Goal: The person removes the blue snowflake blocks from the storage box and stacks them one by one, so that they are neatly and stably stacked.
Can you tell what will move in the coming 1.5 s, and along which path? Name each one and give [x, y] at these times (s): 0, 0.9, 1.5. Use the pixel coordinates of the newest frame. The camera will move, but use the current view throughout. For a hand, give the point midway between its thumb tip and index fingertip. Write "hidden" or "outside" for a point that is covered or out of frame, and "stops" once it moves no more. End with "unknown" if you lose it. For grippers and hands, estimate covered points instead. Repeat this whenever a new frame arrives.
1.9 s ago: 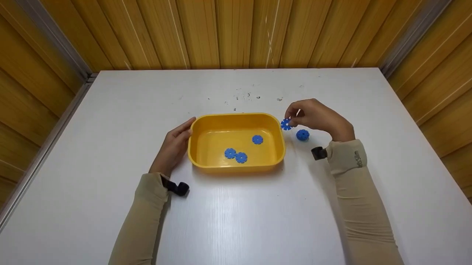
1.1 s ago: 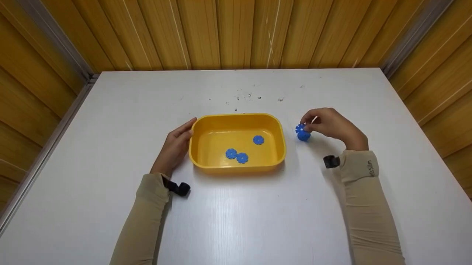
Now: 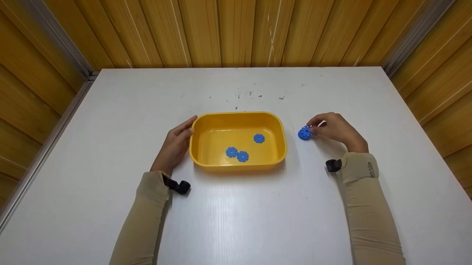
right hand: [313, 131] [309, 125] [296, 120]

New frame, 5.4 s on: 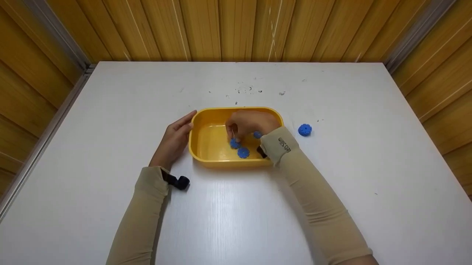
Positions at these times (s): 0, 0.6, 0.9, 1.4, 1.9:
blue snowflake block: [235, 144] [239, 141] [243, 140] [249, 136] [259, 129]
right hand: [238, 143] [244, 141] [247, 140] [253, 136] [264, 129]

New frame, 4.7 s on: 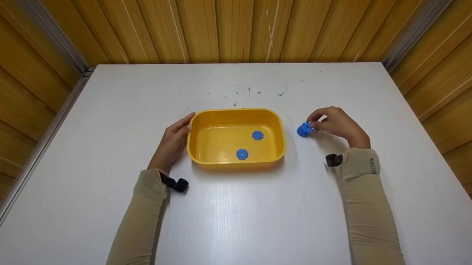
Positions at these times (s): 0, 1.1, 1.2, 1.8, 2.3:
right hand: [314, 126] [311, 126] [311, 125] [304, 120] [290, 120]

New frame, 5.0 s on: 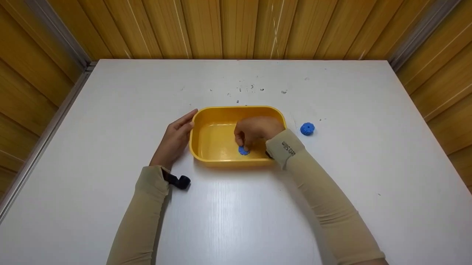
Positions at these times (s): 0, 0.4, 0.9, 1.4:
right hand: [248, 151] [247, 150] [248, 150] [250, 141]

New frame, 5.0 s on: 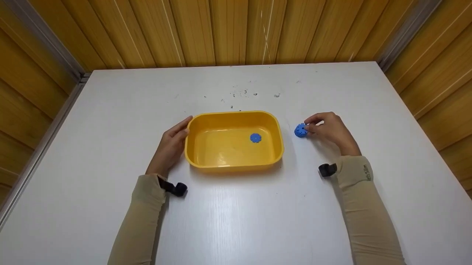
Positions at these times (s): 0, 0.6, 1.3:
right hand: [310, 128] [309, 125] [290, 121]

